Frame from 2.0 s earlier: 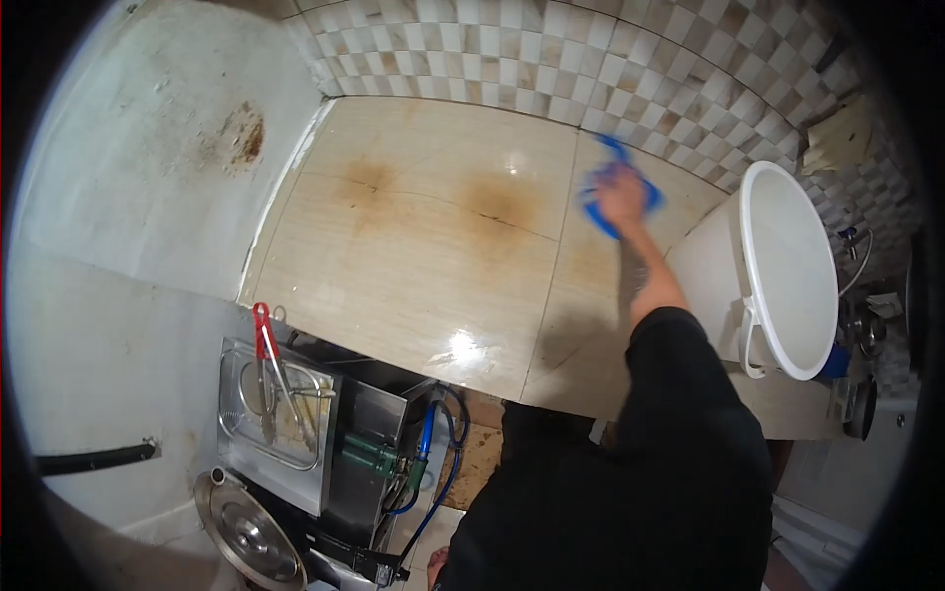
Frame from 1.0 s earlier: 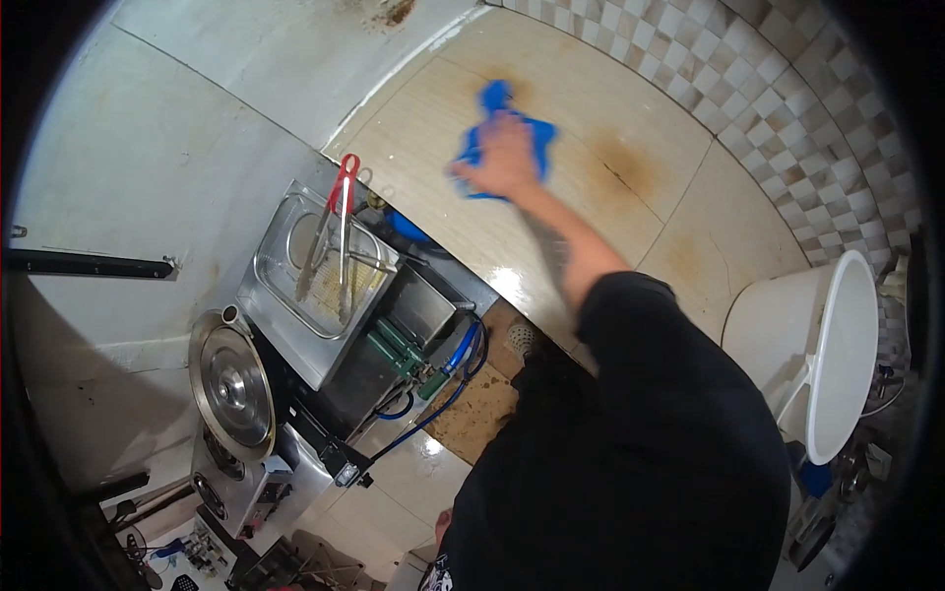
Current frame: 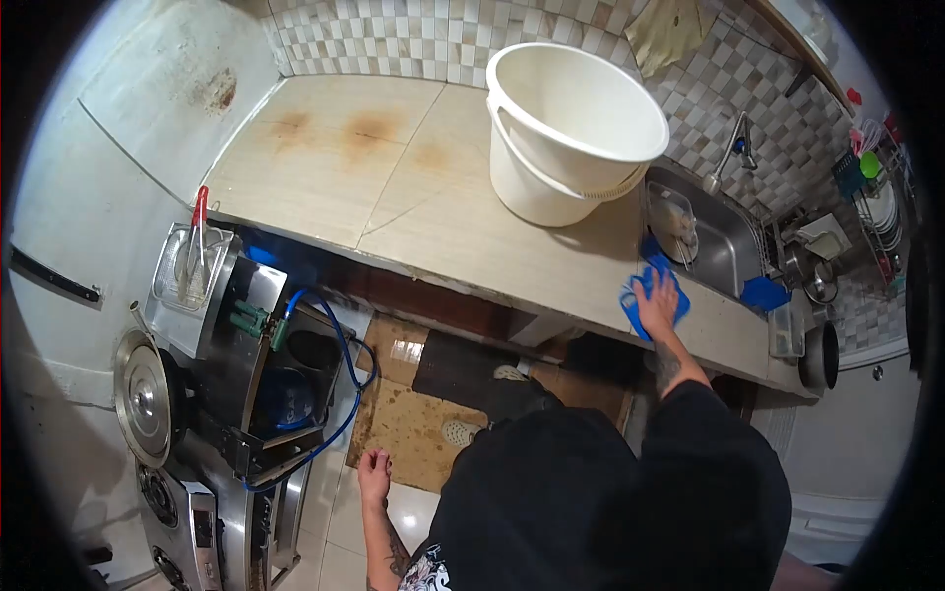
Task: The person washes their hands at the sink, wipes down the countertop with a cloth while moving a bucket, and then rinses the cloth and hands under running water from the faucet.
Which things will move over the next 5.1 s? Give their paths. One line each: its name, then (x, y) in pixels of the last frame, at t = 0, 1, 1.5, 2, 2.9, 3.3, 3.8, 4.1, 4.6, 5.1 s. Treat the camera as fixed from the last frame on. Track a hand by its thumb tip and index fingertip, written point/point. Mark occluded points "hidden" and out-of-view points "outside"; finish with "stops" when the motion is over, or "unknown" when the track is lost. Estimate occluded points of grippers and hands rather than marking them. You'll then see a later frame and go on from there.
blue wiping cloth: (654, 297) (494, 219) (563, 131) (533, 132) (622, 179) (670, 202) (588, 160) (658, 172) (663, 197) (685, 249)
white plastic bucket: (569, 136) (494, 81) (429, 177) (452, 175) (481, 150) (497, 148) (504, 142) (507, 143) (546, 131) (546, 139)
left hand: (380, 450)/(381, 448) (569, 121)/(568, 100) (502, 238)/(500, 233) (548, 226)/(543, 214) (571, 193)/(560, 191) (590, 201)/(577, 198) (588, 188)/(579, 187) (583, 188)/(579, 183) (622, 176)/(608, 168) (612, 386)/(593, 373)
right hand: (634, 285)/(656, 269) (471, 237)/(459, 213) (546, 124)/(551, 112) (505, 149)/(499, 132) (598, 178)/(604, 163) (669, 186)/(666, 198) (577, 160)/(575, 148) (662, 175)/(661, 167) (688, 182)/(677, 178) (699, 231)/(690, 213)

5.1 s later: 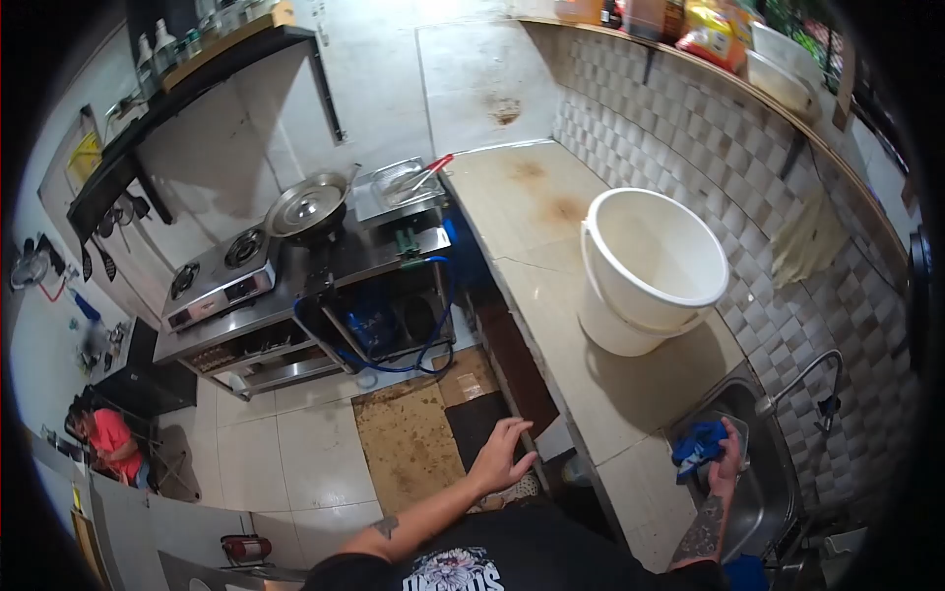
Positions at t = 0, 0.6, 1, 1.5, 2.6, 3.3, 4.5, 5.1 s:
blue wiping cloth: (700, 446) (700, 469) (722, 479) (733, 453) (744, 434) (740, 433) (741, 433) (723, 431)
left hand: (534, 453)/(530, 424) (634, 493)/(651, 450) (738, 441)/(738, 439) (769, 426)/(775, 408) (739, 409)/(735, 417) (737, 408)/(736, 415) (744, 407)/(740, 415) (710, 454)/(720, 439)
right hand: (723, 439)/(728, 418) (725, 460)/(723, 436) (755, 465)/(748, 450) (817, 425)/(825, 421) (758, 430)/(756, 419) (747, 434)/(740, 424) (752, 422)/(739, 413) (728, 427)/(723, 429)

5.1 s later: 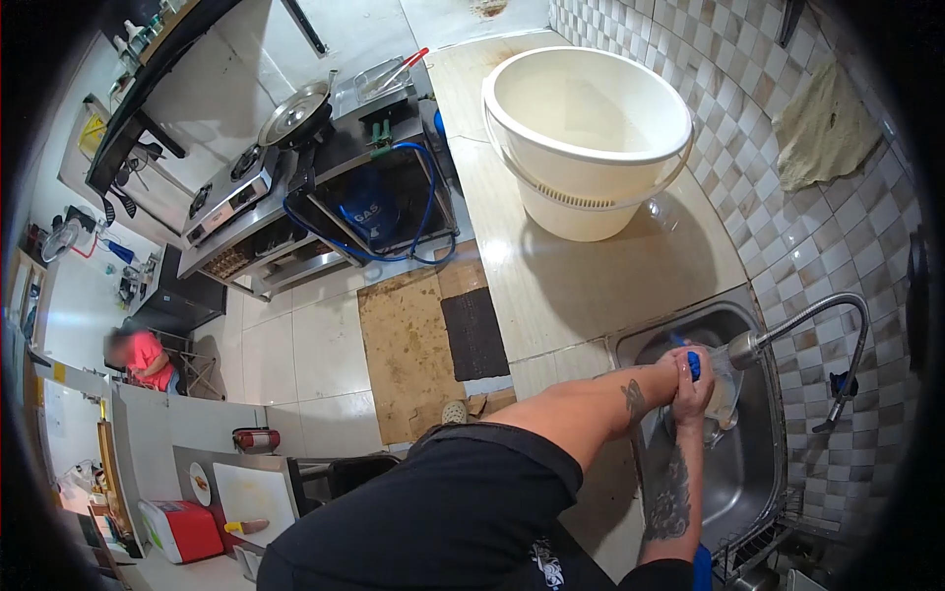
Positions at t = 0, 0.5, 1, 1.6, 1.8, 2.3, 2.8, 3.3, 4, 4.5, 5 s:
blue wiping cloth: (692, 365) (708, 361) (716, 352) (713, 373) (716, 367) (715, 358) (715, 360) (714, 363) (692, 371) (691, 437) (637, 413)
metal faucet lever: (822, 427) (822, 427) (822, 427) (822, 427) (822, 427) (822, 427) (822, 427) (822, 427) (822, 427) (822, 427) (844, 399)
left hand: (680, 393)/(697, 378) (705, 330)/(697, 340) (717, 333)/(710, 341) (709, 348)/(700, 372) (718, 339)/(716, 353) (713, 330)/(714, 338) (711, 333)/(705, 356) (707, 338)/(706, 351) (692, 344)/(688, 365) (699, 411)/(691, 408) (639, 418)/(629, 403)
right hand: (684, 358)/(680, 360) (720, 349)/(714, 333) (726, 341)/(725, 329) (726, 353)/(718, 341) (725, 355)/(717, 341) (719, 350)/(724, 340) (729, 346)/(719, 340) (713, 343)/(707, 335) (729, 356)/(713, 367) (744, 433)/(724, 446) (826, 399)/(849, 396)

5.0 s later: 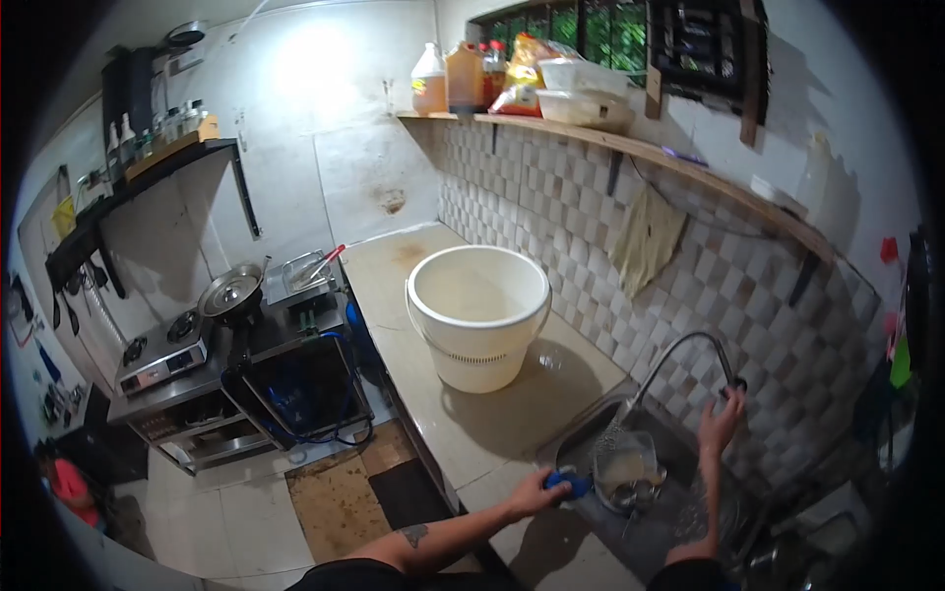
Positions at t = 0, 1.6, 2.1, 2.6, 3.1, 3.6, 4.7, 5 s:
blue wiping cloth: (567, 483) hidden hidden (313, 394) (237, 411) (276, 396) (179, 489) (184, 502)
metal faucet lever: (729, 392) (724, 416) stops

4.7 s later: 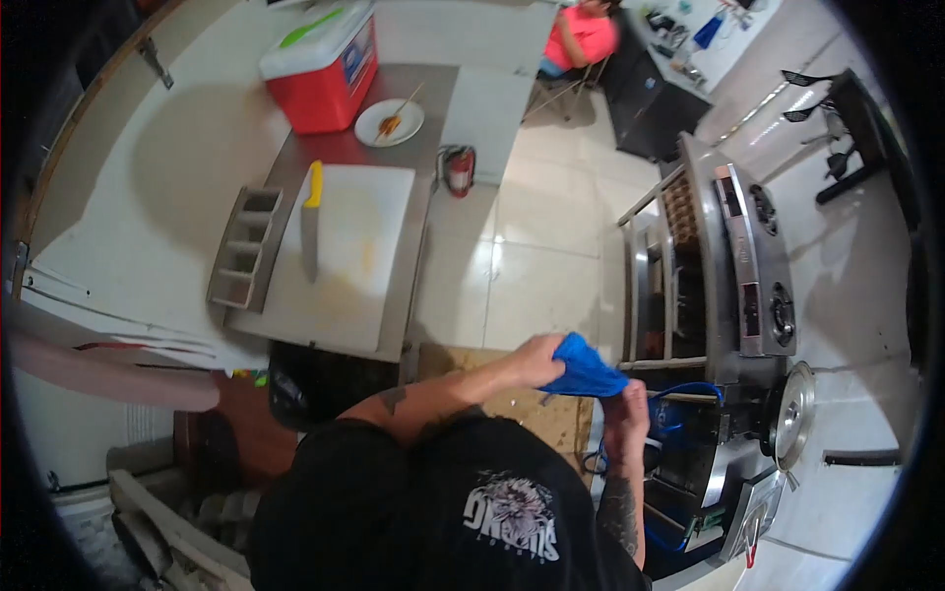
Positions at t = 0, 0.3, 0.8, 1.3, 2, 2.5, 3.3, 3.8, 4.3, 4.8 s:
blue wiping cloth: (585, 371) (564, 366) (667, 393) (661, 362) (666, 385) (660, 409) (336, 561) outside outside outside
left hand: (560, 363)/(576, 350) (526, 342)/(540, 340) (680, 385)/(702, 386) (634, 352)/(656, 371) (623, 362)/(648, 342) (687, 406)/(701, 367) (347, 573)/(341, 569) outside outside outside
right hand: (632, 389)/(622, 382) (606, 385)/(618, 371) (689, 352)/(688, 334) (658, 380)/(658, 341) (734, 387)/(679, 349) (695, 375)/(665, 359) (515, 405)/(514, 401) (589, 351)/(589, 353) (567, 380)/(565, 379) (547, 430)/(547, 427)

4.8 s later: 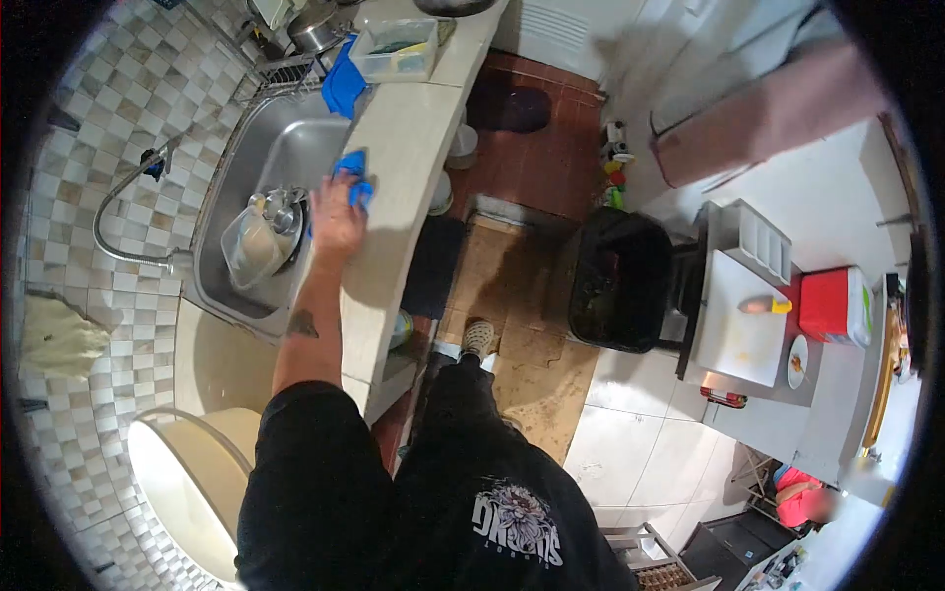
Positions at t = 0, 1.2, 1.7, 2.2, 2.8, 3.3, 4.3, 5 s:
blue wiping cloth: (353, 180) (289, 187) (363, 204) (183, 155) (241, 265) (222, 282) (222, 261) hidden
left hand: (354, 201)/(349, 178) (295, 198)/(286, 182) (376, 224)/(365, 195) (194, 147)/(174, 165) (211, 260)/(220, 255) (204, 305)/(208, 308) (204, 281)/(211, 267) (215, 283)/(224, 270)
right hand: (588, 497)/(586, 495) (647, 441)/(645, 439) (624, 413)/(626, 414) (612, 385)/(616, 379) (447, 185)/(444, 188) (217, 263)/(215, 261) (209, 264)/(211, 256) (195, 283)/(192, 267)

